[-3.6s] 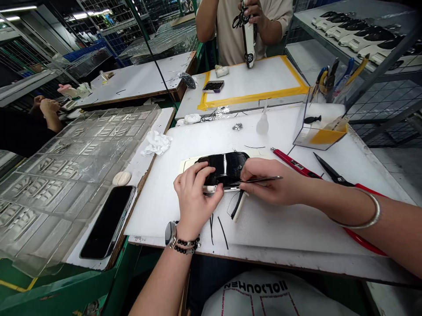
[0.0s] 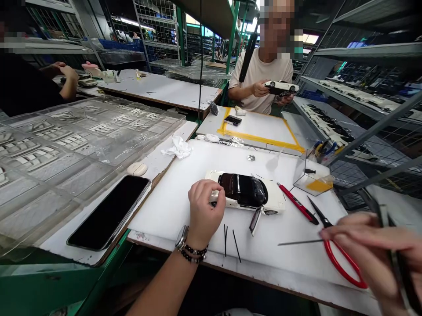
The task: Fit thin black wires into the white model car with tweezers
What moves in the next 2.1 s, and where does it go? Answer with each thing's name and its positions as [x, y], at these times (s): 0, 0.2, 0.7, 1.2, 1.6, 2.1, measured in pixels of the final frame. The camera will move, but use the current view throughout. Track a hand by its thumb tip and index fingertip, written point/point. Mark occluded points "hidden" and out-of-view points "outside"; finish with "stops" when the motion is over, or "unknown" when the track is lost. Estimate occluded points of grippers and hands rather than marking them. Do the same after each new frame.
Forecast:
black metal tweezers: hidden [327, 227] [283, 198] [280, 197] [383, 204] [406, 176]
thin black wire: hidden [260, 229] [247, 197] [250, 200] [315, 201] [360, 174]
left hand: [222, 190]/[224, 192] [222, 192]/[225, 194] [219, 191]/[223, 194] [221, 191]/[223, 193] [247, 222]/[256, 201] [235, 206]/[235, 170]

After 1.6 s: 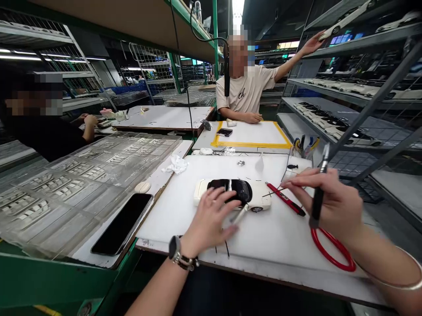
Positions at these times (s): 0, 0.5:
black metal tweezers: [320, 186] [367, 159]
thin black wire: [274, 192] [330, 163]
left hand: [232, 221]/[235, 201] [224, 209]/[222, 177]
right hand: [289, 189]/[294, 188] [344, 153]/[346, 153]

